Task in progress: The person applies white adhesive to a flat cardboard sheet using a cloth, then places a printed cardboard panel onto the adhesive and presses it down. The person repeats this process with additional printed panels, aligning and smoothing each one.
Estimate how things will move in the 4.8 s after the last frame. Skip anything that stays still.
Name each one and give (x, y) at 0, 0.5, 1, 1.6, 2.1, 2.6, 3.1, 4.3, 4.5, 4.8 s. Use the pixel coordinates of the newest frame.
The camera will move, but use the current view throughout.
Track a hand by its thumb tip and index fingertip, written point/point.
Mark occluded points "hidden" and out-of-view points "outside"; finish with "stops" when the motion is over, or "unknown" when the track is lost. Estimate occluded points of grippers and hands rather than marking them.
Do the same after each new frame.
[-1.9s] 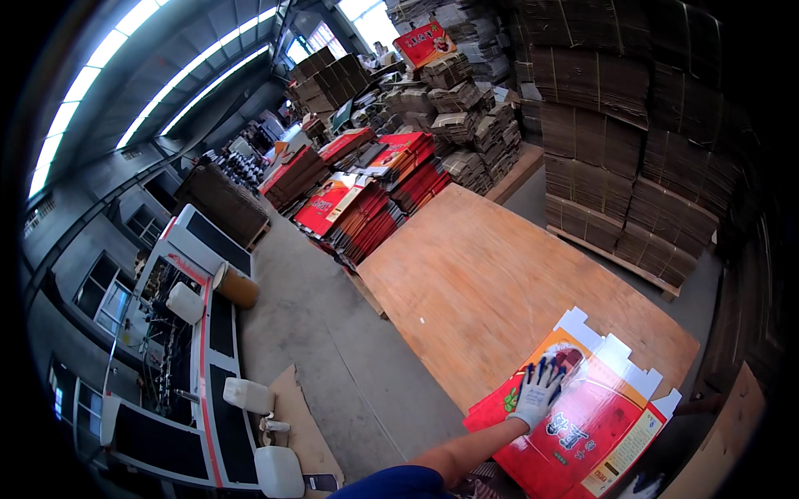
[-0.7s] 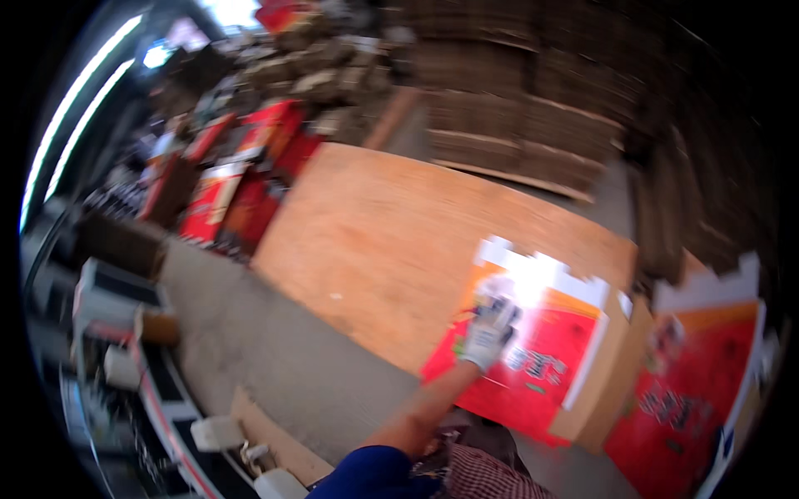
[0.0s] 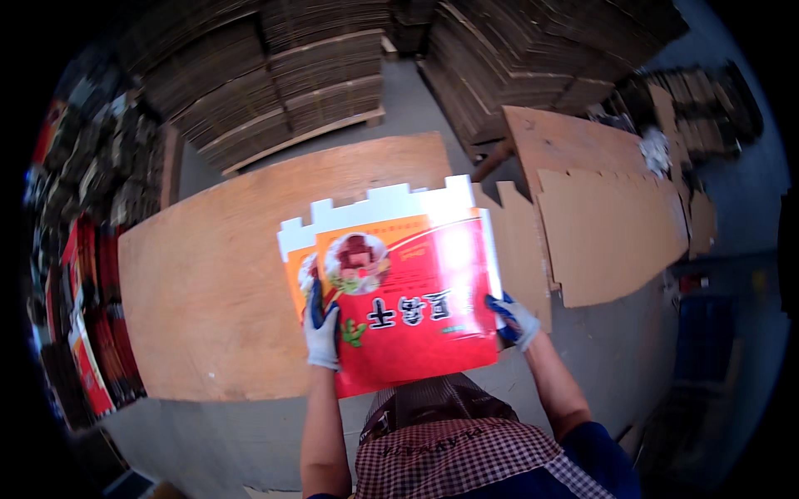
red printed cardboard box blank: (406, 293) (396, 299) (405, 286) (389, 289) (387, 290) (387, 293) (394, 288) (400, 289) (391, 291) (390, 290)
left hand: (331, 306)/(317, 283) (344, 304)/(322, 284) (423, 296)/(408, 265) (426, 300)/(411, 273) (429, 301)/(413, 276) (428, 297)/(411, 270) (420, 294)/(404, 265) (376, 314)/(359, 284) stops
right hand: (487, 298)/(484, 289) (444, 317)/(439, 308) (526, 266)/(530, 253) (447, 231)/(440, 214) (441, 235)/(435, 221) (448, 248)/(452, 228) (480, 322)/(501, 296) (519, 260)/(517, 244) (468, 270)/(469, 254) (446, 254)/(446, 237)

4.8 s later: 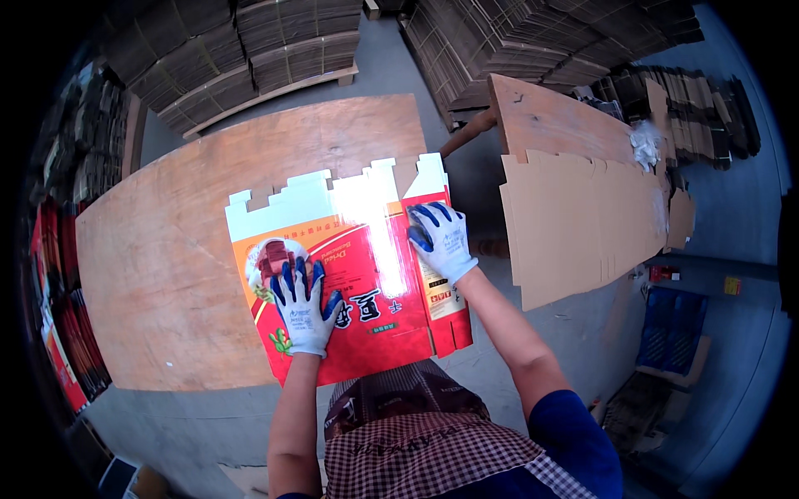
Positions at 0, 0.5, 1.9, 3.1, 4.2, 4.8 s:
left hand: (336, 299)/(318, 270) (335, 300)/(315, 271) (371, 341)/(361, 303) (370, 315)/(357, 279) (364, 311)/(351, 276) (326, 316)/(312, 288)
right hand: (413, 234)/(415, 214) (411, 214)/(406, 194) (455, 279)/(466, 257) (404, 232)/(404, 211) (492, 273)/(521, 246) (650, 302)/(658, 274)

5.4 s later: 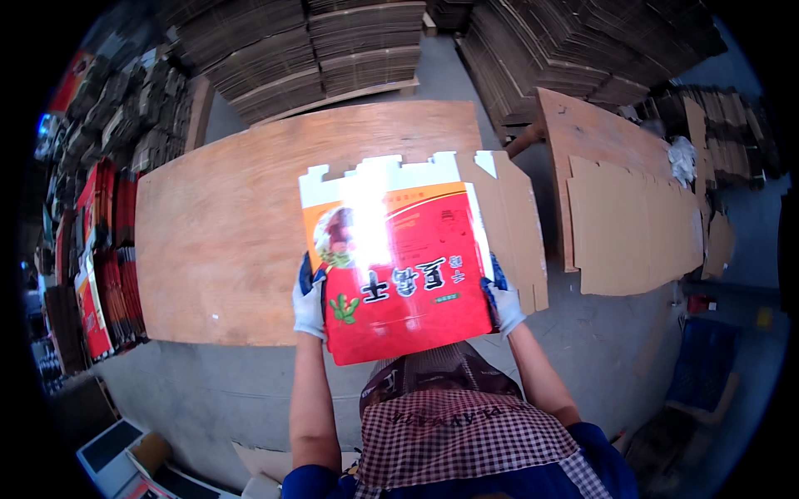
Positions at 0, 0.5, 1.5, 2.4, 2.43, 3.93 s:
red printed cardboard box blank: (402, 259) (419, 244) (409, 249) stops
left hand: (319, 274)/(309, 256) (441, 259)/(430, 225) (445, 267)/(431, 241) (442, 263)/(429, 233) (442, 262)/(429, 232) (337, 254)/(314, 239)
right hand: (484, 282)/(489, 263) (516, 265)/(525, 250) (466, 198)/(462, 175) (473, 244)/(489, 223) (473, 250)/(491, 230) (536, 245)/(557, 236)

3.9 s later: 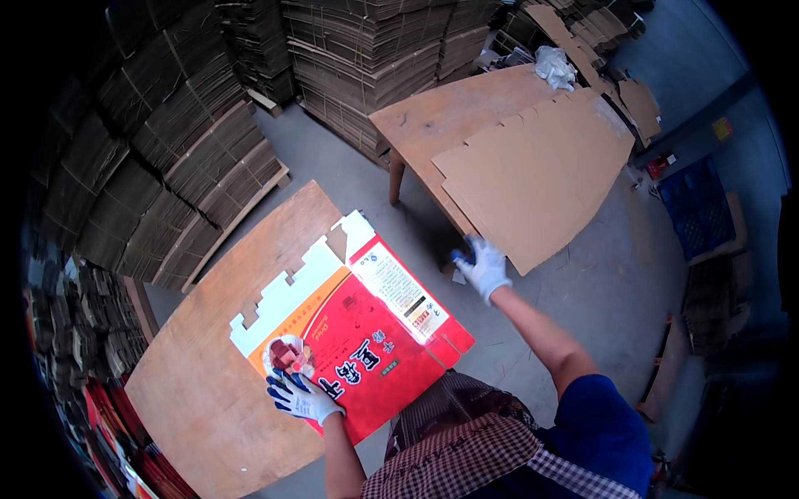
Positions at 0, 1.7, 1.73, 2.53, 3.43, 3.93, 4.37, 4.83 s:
red printed cardboard box blank: (537, 172) (353, 332) (353, 334) (347, 337) (344, 339) (351, 335) stops
red printed cardboard box blank: hidden (538, 174) (538, 174) (538, 174) (538, 174) (538, 174) (534, 189) (515, 207)
left hand: (297, 374)/(272, 373) (364, 334)/(336, 317) (370, 328)/(342, 312) (381, 329)/(353, 313) (380, 330)/(351, 313) (374, 330)/(343, 311) (373, 330)/(345, 313) (341, 369)/(316, 353)
right hand: (454, 261)/(471, 237) (418, 327)/(419, 303) (417, 326)/(417, 302) (369, 266)/(353, 246) (381, 289)/(376, 265) (476, 278)/(493, 244) (503, 283)/(502, 251) (612, 238)/(606, 206)

